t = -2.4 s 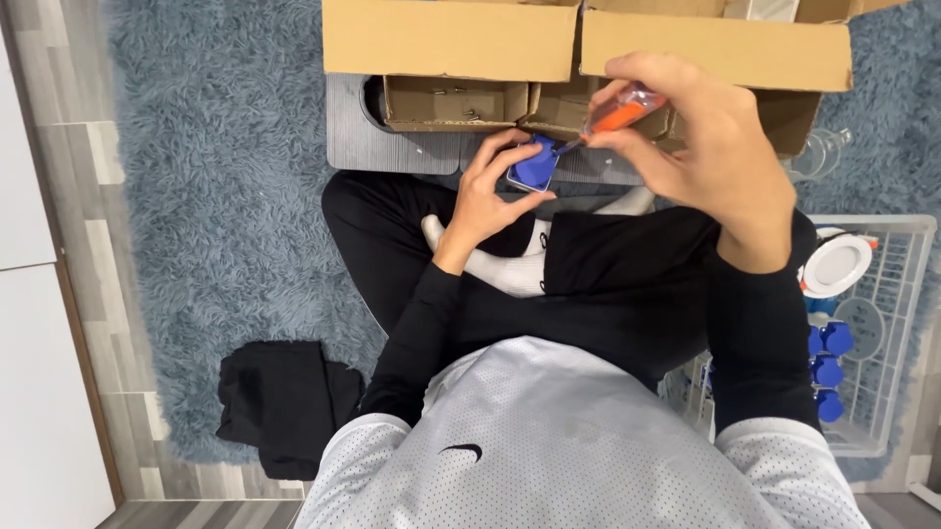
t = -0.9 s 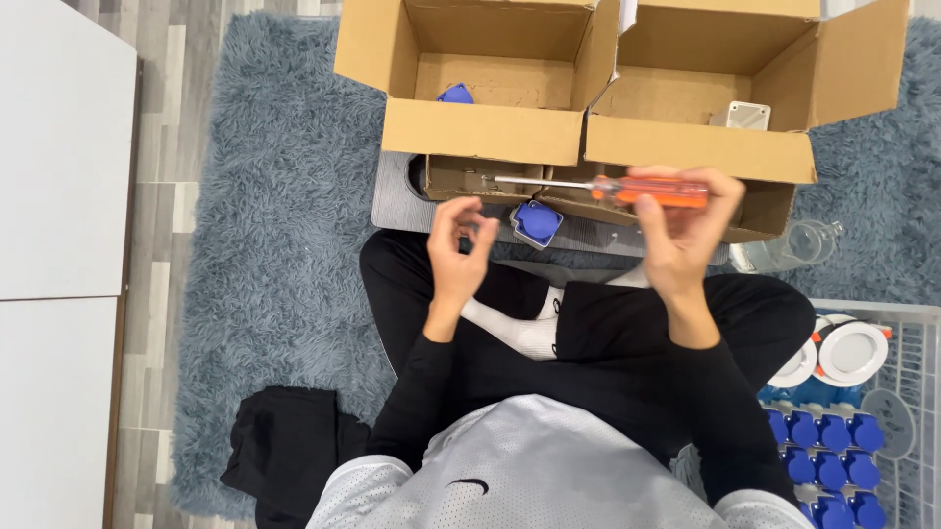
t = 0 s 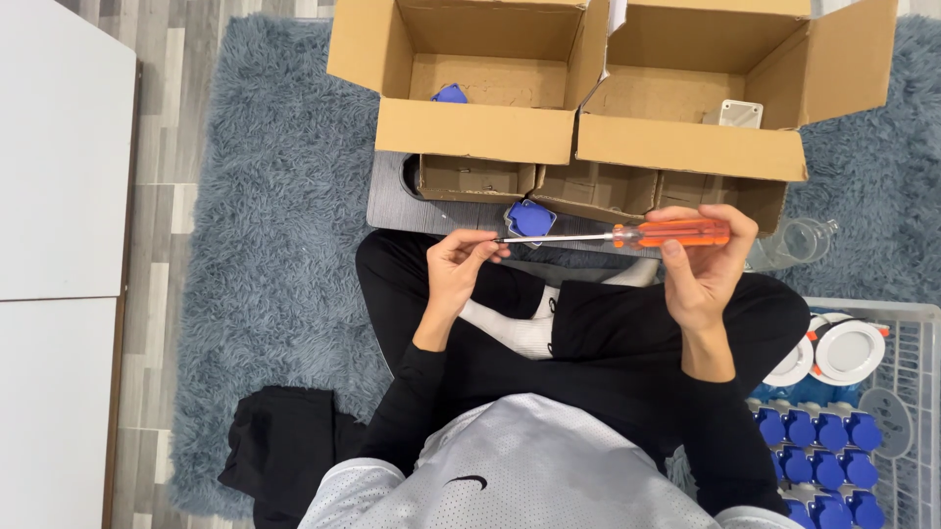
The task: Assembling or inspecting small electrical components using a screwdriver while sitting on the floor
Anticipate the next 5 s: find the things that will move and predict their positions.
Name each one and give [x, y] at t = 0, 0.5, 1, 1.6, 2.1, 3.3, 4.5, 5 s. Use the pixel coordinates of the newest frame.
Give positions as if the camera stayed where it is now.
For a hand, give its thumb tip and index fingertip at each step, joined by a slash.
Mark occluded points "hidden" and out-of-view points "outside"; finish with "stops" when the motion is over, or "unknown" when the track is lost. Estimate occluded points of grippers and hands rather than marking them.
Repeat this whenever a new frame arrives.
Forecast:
orange-handled screwdriver: [625, 235] [650, 217] [635, 178] [591, 172] [594, 172] [566, 180] [563, 175] [584, 164]
small metal screw: [497, 240] [512, 259] [552, 216] hidden hidden hidden hidden hidden
left hand: [497, 242]/[496, 235] [534, 267]/[527, 230] [548, 254]/[527, 208] [548, 248]/[530, 211] [550, 248]/[533, 216] [549, 252]/[532, 224] [550, 248]/[533, 218] [555, 246]/[538, 216]
right hand: [669, 238]/[710, 211] [694, 209]/[746, 162] [657, 172]/[699, 122] [615, 173]/[615, 117] [565, 170]/[605, 114] [552, 170]/[557, 123] [567, 162]/[555, 161] [555, 130]/[602, 119]

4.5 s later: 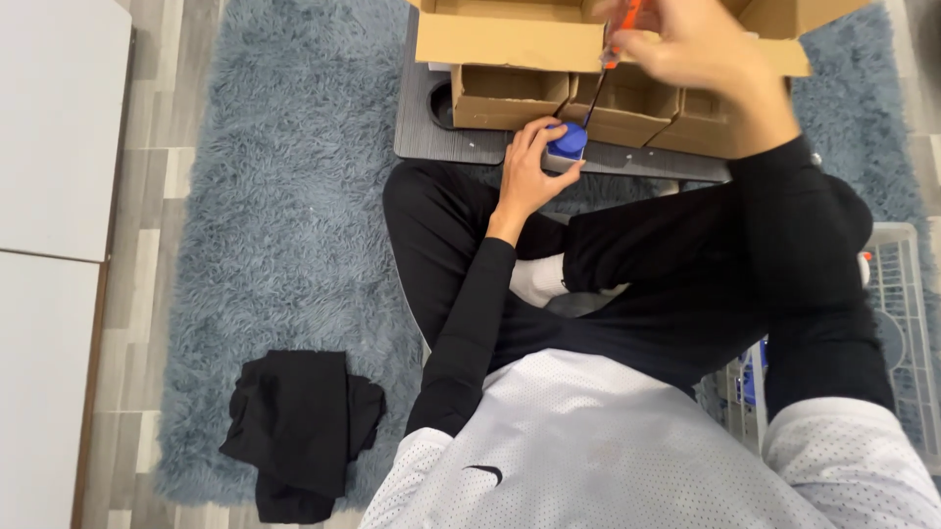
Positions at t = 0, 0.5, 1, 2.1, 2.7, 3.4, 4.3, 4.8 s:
orange-handled screwdriver: [615, 51] [626, 56] [637, 40] [649, 37] [648, 37] [639, 52] [585, 48] [630, 29]
blue-capped socket with grey base: [565, 145] [569, 145] [571, 139] [573, 139] [572, 136] [572, 138] [574, 130] [581, 117]
left hand: [581, 165]/[565, 133] [584, 164]/[570, 132] [584, 162]/[569, 129] [582, 163]/[567, 131] [582, 161]/[567, 129] [582, 163]/[569, 128] [583, 156]/[573, 122] [529, 85]/[513, 53]
right hand: [620, 35]/[607, 39] [599, 24]/[645, 5] [626, 45]/outside [629, 39]/outside [631, 31]/outside [624, 62]/outside [577, 52]/[594, 9] [653, 21]/outside

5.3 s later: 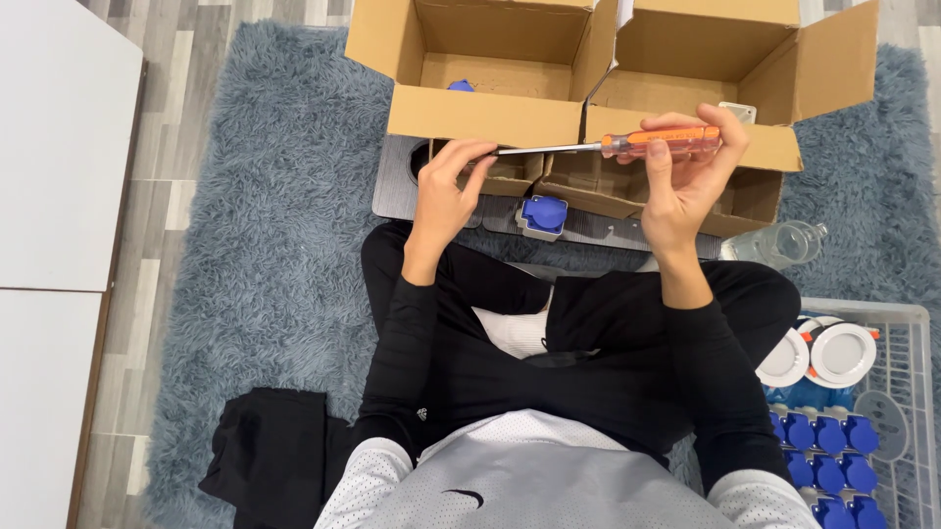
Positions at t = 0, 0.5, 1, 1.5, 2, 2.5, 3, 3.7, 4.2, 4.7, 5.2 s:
orange-handled screwdriver: [617, 144] [626, 149] [628, 174] [624, 198] [614, 216] [564, 238] [503, 221] [524, 184] [541, 194] [537, 191] [538, 183]
small metal screw: [493, 153] [499, 154] [490, 175] [486, 195] [486, 218] hidden hidden hidden hidden hidden hidden
left hand: [492, 158]/[497, 146] [474, 154]/[486, 144] [483, 184]/[485, 175] [477, 199]/[475, 188] [480, 221]/[479, 216] [560, 271]/[556, 226] [522, 229]/[502, 186] [535, 195]/[519, 158] [561, 204]/[556, 161] [530, 183]/[555, 157] [544, 184]/[557, 156]
right hand: [656, 138]/[703, 106] [665, 143]/[713, 112] [675, 173]/[721, 147] [676, 198]/[718, 175] [655, 215]/[703, 184] [557, 243]/[583, 196] [560, 237]/[577, 199] [541, 236]/[553, 218] stops

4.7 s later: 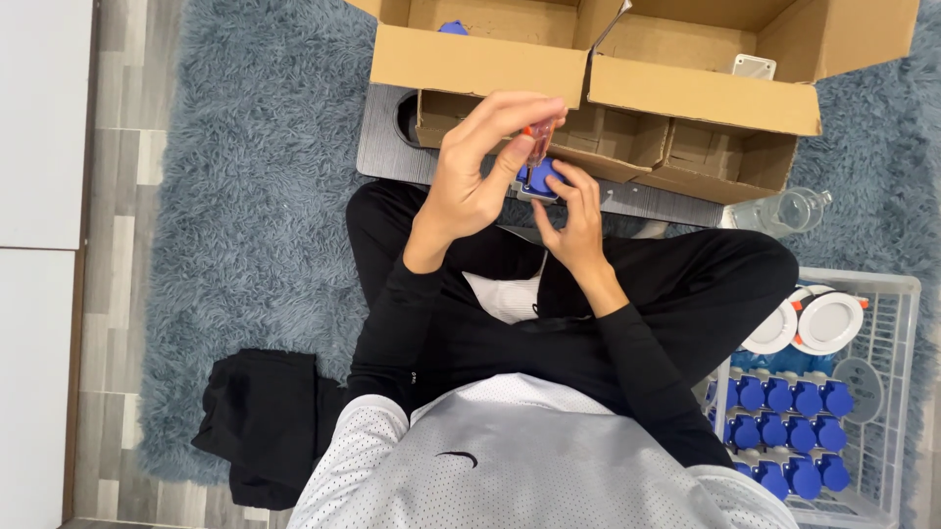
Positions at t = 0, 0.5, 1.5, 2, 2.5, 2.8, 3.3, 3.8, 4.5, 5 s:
left hand: [527, 137]/[557, 107] [543, 138]/[559, 105] [552, 144]/[562, 107] [556, 142]/[565, 108] [557, 140]/[563, 104] [554, 142]/[568, 107] [561, 144]/[573, 106] [558, 143]/[574, 99] [558, 136]/[568, 97] [552, 134]/[565, 98]

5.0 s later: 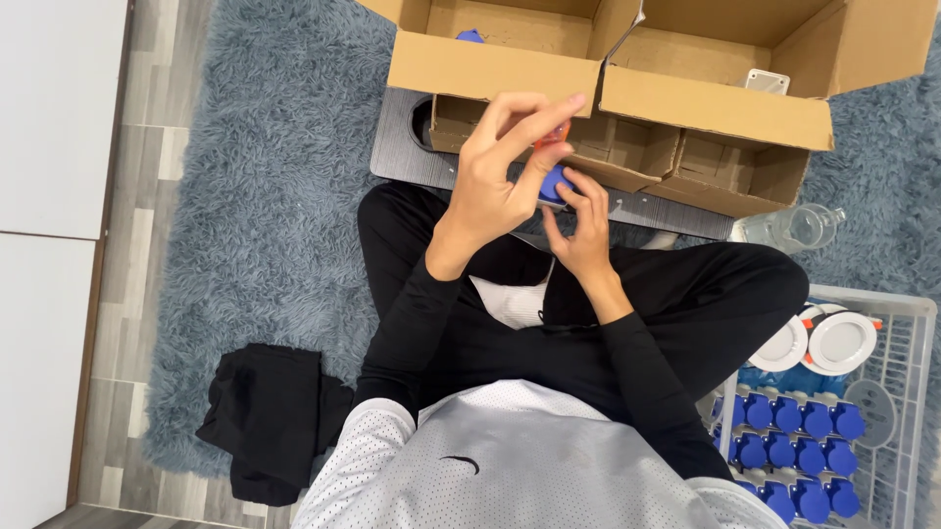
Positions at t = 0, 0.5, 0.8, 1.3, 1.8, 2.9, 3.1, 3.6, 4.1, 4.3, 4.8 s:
orange-handled screwdriver: [551, 138] [556, 139] [548, 153] [550, 153] [549, 149] [444, 100] [451, 105] [459, 109] [405, 145] [436, 179] [442, 193]
left hand: [563, 138]/[577, 102] [562, 144]/[581, 109] [575, 155]/[578, 115] [579, 158]/[577, 115] [575, 156]/[576, 110] [451, 100]/[413, 56] [461, 108]/[429, 63] [468, 113]/[434, 68] [398, 141]/[293, 110] [425, 176]/[332, 133] [427, 189]/[343, 146]
right hand: [546, 205]/[560, 186] [547, 205]/[560, 185] [546, 205]/[561, 186] [547, 206]/[562, 187] [546, 206]/[560, 187] [545, 205]/[559, 185] [545, 203]/[559, 184] [545, 205]/[559, 184] [556, 200]/[570, 182] [567, 219]/[569, 192] [560, 226]/[562, 215]

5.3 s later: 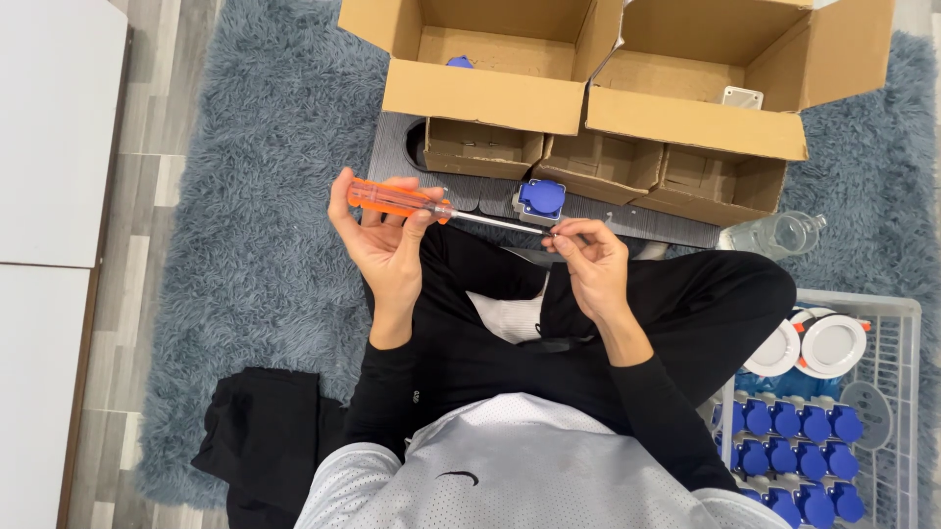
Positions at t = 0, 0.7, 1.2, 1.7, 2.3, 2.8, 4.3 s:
orange-handled screwdriver: [438, 210] [445, 216] [402, 186] [425, 155] [460, 150] [472, 150] [413, 202]
small metal screw: [550, 234] [555, 231] [507, 186] [497, 184] [516, 192] [522, 195] [525, 206]
left hand: [425, 208]/[343, 169] [434, 214]/[349, 182] [403, 188]/[302, 163] [434, 157]/[350, 107] [469, 154]/[415, 101] [485, 154]/[433, 100] [404, 192]/[333, 182]
right hand: [557, 236]/[562, 231] [560, 233]/[567, 229] [524, 209]/[528, 189] [522, 210]/[526, 209] [535, 219]/[544, 226] [545, 222]/[548, 228] [528, 228]/[575, 189]

